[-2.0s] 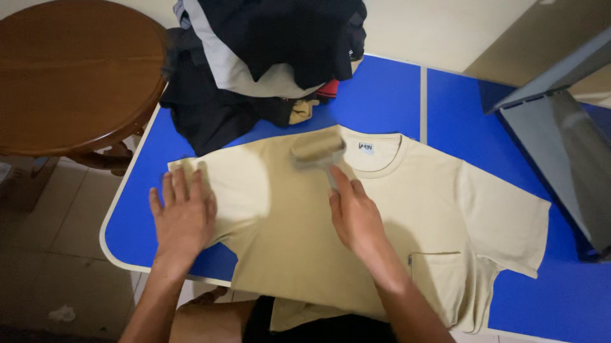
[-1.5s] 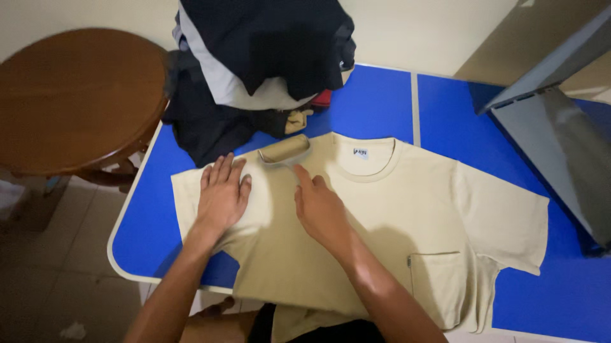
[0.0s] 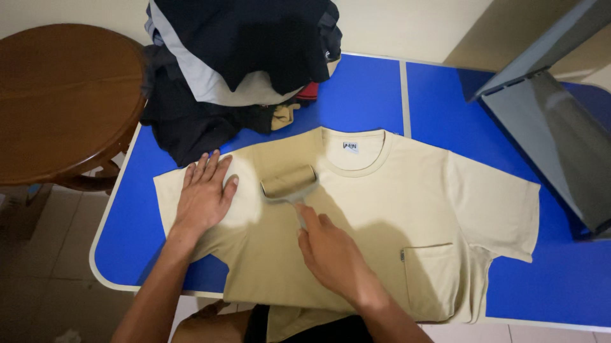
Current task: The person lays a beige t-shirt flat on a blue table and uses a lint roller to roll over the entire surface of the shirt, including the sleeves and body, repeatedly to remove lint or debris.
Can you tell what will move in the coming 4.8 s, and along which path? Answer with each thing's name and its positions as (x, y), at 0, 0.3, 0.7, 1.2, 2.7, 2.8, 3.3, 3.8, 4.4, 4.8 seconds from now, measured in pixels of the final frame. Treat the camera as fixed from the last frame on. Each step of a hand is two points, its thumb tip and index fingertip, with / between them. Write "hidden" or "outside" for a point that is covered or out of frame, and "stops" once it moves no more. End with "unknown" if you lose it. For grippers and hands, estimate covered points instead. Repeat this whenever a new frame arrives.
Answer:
lint roller with gray handle: (291, 191) (281, 160) (298, 196) (274, 165) (237, 161) (240, 176) (231, 183) (214, 168) (187, 202) (160, 198)
left hand: (234, 178)/(226, 155) (234, 178)/(225, 155) (230, 181)/(221, 157) (176, 191)/(166, 169) (155, 184)/(153, 175) (157, 183)/(153, 174) (183, 223)/(162, 196) (186, 250)/(166, 227) (174, 253)/(158, 239) (172, 257)/(147, 241)
right hand: (302, 233)/(302, 203) (291, 200)/(291, 173) (315, 239)/(314, 211) (291, 205)/(290, 177) (253, 199)/(251, 173) (256, 215)/(253, 186) (253, 221)/(248, 193) (239, 199)/(230, 175) (221, 231)/(203, 207) (195, 224)/(178, 202)

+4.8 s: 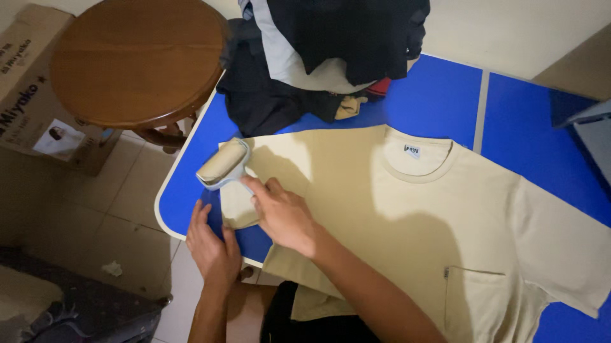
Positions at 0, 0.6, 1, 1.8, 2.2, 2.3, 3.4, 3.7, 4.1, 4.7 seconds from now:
lint roller with gray handle: (229, 170) (236, 178) (300, 194) (302, 196) (315, 217) (310, 217) (385, 254) (375, 221) (411, 263) (415, 263)
left hand: (225, 226)/(206, 206) (224, 224)/(204, 207) (235, 225)/(225, 205) (233, 218)/(227, 201) (238, 217)/(232, 210) (236, 216)/(231, 212) (286, 209)/(286, 189) (290, 204)/(288, 184) (326, 209)/(329, 184) (336, 210)/(337, 182)
right hand: (255, 201)/(244, 177) (268, 197)/(254, 181) (340, 218)/(325, 198) (333, 229)/(322, 205) (349, 251)/(336, 225) (342, 255)/(332, 229) (401, 305)/(403, 276) (392, 274)/(393, 249) (425, 324)/(427, 292) (431, 330)/(429, 299)

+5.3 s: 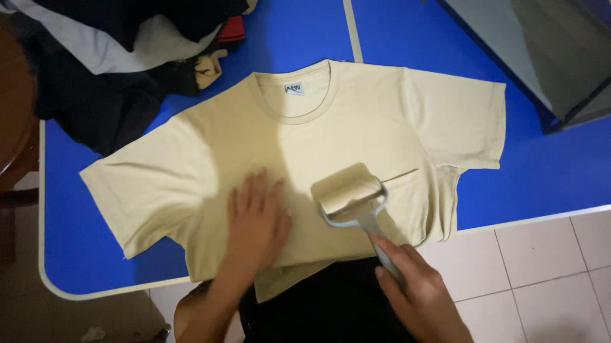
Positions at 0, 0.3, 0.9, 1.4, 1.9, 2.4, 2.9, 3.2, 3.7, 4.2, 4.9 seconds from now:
lint roller with gray handle: (356, 207) (345, 160) (387, 185) (423, 183) (450, 146) (461, 81) (453, 63) (467, 127) (478, 87) (504, 162) (397, 69)
left hand: (287, 214)/(278, 180) (309, 216)/(300, 185) (310, 214)/(297, 183) (311, 215)/(298, 183) (310, 216)/(299, 184) (352, 232)/(346, 197) (351, 229)/(346, 197) (351, 228)/(344, 195) (352, 229)/(345, 196) (351, 229)/(344, 197) (221, 142)/(204, 115)
right hand: (378, 270)/(376, 230) (355, 221)/(356, 180) (394, 247)/(399, 204) (431, 242)/(439, 205) (454, 201)/(465, 160) (459, 129)/(472, 92) (455, 107)/(464, 71) (475, 176)/(483, 139) (479, 135)/(490, 99) (534, 218)/(536, 191) (414, 115)/(429, 91)

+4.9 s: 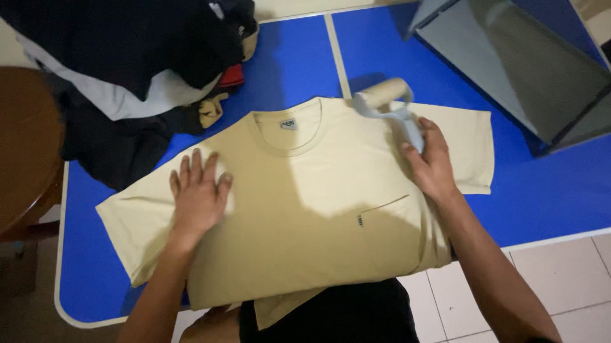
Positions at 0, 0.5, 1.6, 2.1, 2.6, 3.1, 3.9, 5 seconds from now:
lint roller with gray handle: (388, 104) (418, 98) (387, 154) (378, 236) (345, 203) (327, 165) (295, 264) (184, 218)
beige t-shirt: (307, 215) (321, 206) stops
left hand: (229, 177)/(214, 153) (244, 162)/(231, 135) (243, 226)/(229, 199) (224, 232)/(217, 208) (220, 245)/(214, 221) (212, 255)/(206, 232) (198, 280)/(181, 261) (175, 269)/(163, 257)
right hand: (407, 144)/(419, 122) (430, 137)/(442, 118) (405, 200)/(411, 165) (405, 293)/(405, 253) (358, 260)/(361, 216) (342, 216)/(345, 179) (351, 293)/(321, 258) (236, 221)/(211, 202)

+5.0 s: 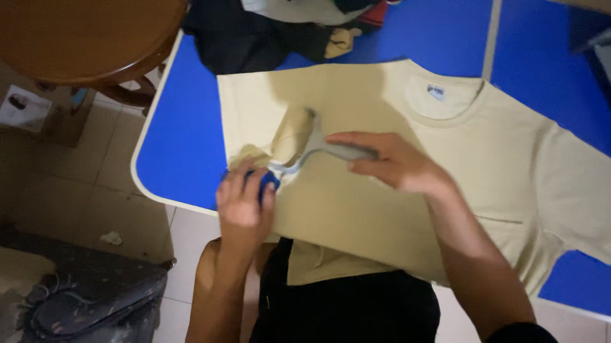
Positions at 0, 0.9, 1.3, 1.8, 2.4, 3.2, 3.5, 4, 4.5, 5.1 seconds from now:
lint roller with gray handle: (304, 143) (246, 128) (239, 106) (299, 76) (397, 77) (463, 134) (544, 222) (608, 160) (609, 150) (609, 159)
left hand: (269, 186)/(263, 170) (239, 180)/(214, 159) (252, 175)/(231, 155) (280, 164)/(268, 138) (315, 169)/(310, 139) (315, 164)/(308, 136) (357, 179)/(356, 144) (362, 185)/(357, 153) (364, 180)/(359, 151) (361, 179)/(357, 149)
right hand: (353, 169)/(333, 139) (297, 156)/(269, 129) (279, 134)/(259, 104) (326, 116)/(321, 83) (403, 125)/(414, 89) (473, 194)/(488, 161) (562, 281)/(579, 252) (602, 214)/outside (605, 205)/outside (604, 212)/outside

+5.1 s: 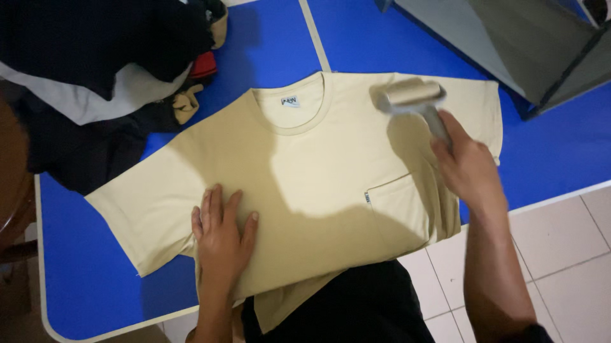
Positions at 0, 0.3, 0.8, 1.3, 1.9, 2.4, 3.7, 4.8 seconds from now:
lint roller with gray handle: (415, 101) (449, 111) (464, 94) (412, 103) (376, 134) (378, 115) (390, 95) (376, 100)
beige t-shirt: (313, 194) (313, 194) (313, 194) (313, 194) (315, 199) (312, 185) (299, 141) (296, 148)
left hand: (254, 216)/(237, 193) (254, 216)/(237, 194) (255, 220)/(237, 196) (250, 223)/(231, 199) (242, 216)/(222, 187) (230, 184)/(216, 154) (243, 153)/(226, 123) (243, 157)/(220, 128)
right hand: (435, 141)/(445, 112) (474, 152)/(485, 127) (479, 129)/(495, 107) (432, 152)/(442, 122) (399, 185)/(407, 161) (398, 167)/(407, 142) (415, 147)/(424, 126) (402, 148)/(410, 124)

